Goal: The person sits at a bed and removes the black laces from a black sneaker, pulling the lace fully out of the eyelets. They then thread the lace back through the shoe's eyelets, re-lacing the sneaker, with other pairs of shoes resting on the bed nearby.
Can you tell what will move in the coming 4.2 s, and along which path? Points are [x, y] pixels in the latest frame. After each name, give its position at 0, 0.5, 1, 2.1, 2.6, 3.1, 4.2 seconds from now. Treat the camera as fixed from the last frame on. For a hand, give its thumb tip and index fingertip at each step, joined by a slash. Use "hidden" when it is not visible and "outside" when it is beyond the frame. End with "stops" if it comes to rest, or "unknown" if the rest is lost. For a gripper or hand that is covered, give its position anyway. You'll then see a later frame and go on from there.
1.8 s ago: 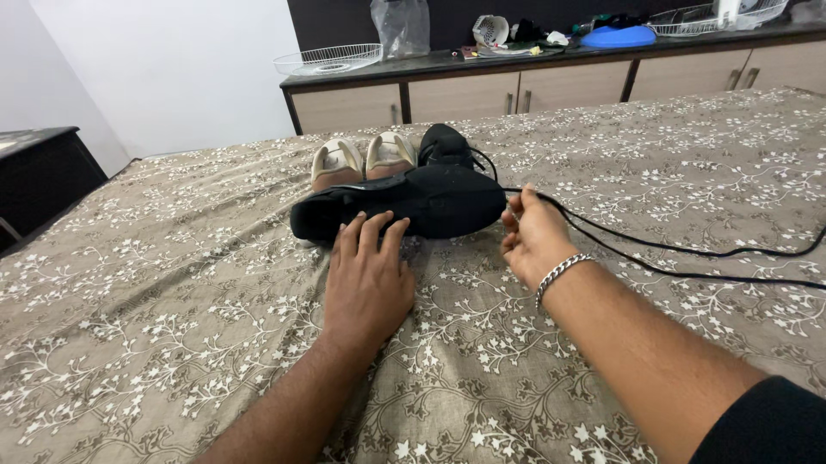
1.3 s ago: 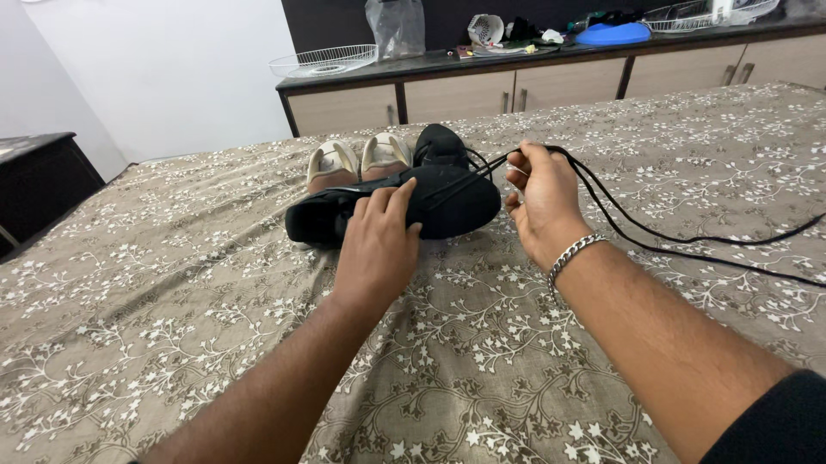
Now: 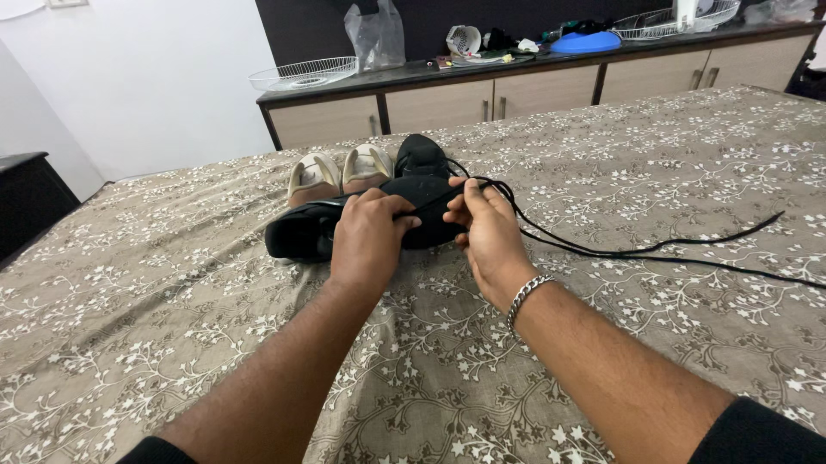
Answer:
black shoelace: [503, 192] [491, 210] [512, 186] [508, 171] [411, 157] [436, 168] [477, 341]
left hand: [416, 221]/[407, 208] [415, 218]/[411, 207] [413, 207]/[408, 201] [427, 184]/[423, 190] [264, 171]/[287, 190] [234, 190]/[262, 205] [362, 256]/[356, 211]
right hand: [473, 182]/[453, 186] [440, 189]/[429, 213] [479, 163]/[466, 181] [462, 139]/[446, 166] [531, 129]/[508, 147] [586, 135]/[562, 147] [387, 250]/[414, 238]

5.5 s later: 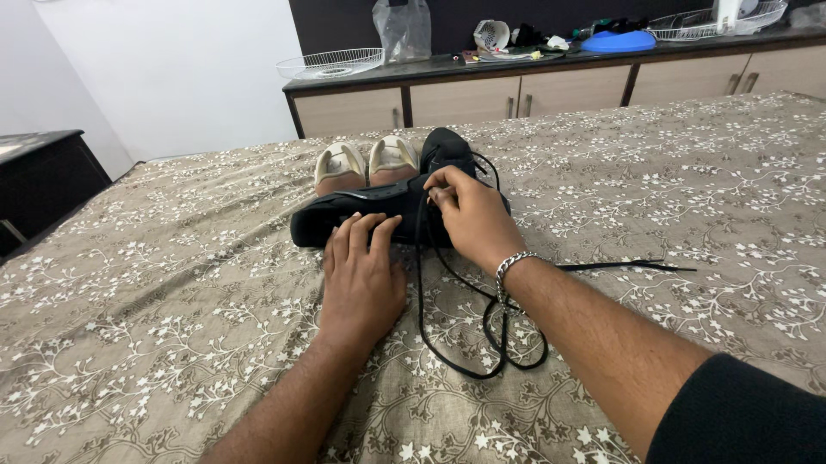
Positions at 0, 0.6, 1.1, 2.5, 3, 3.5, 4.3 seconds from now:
black shoelace: [490, 329] [491, 340] [471, 373] [428, 219] [432, 245] [417, 261] [414, 290]
left hand: [395, 267]/[392, 216] [385, 265]/[389, 214] [384, 267]/[384, 214] [154, 127]/[141, 99] [190, 235]/[132, 235] [400, 272]/[438, 274] [441, 139]/[483, 176]
right hand: [437, 191]/[431, 185] [433, 232]/[442, 245] [390, 307]/[409, 298] [439, 294]/[457, 281] [423, 286]/[458, 299] [391, 199]/[389, 169] [353, 385]/[340, 373]

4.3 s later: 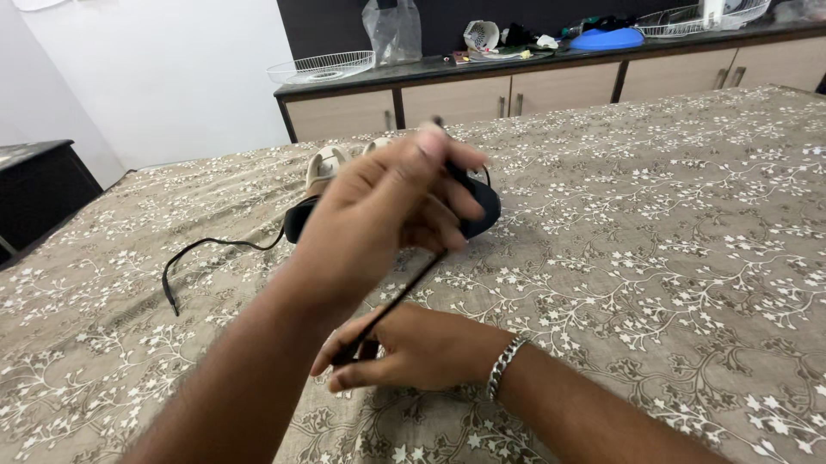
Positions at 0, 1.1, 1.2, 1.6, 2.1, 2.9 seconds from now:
black sneaker: [478, 210] [478, 210] [478, 210] [478, 210] [393, 209] [392, 219]
black shoelace: [407, 290] [435, 251] [435, 254] [499, 258] [513, 262] [511, 260]
left hand: [427, 138]/[471, 174] [401, 282]/[403, 267] [399, 286]/[394, 270] [367, 254]/[359, 222] [369, 260]/[378, 224] [373, 266]/[380, 255]
right hand: [349, 387]/[336, 376] [408, 266]/[401, 285] [408, 271]/[401, 292] [418, 253]/[417, 262] [425, 257]/[422, 257] [413, 245]/[408, 239]

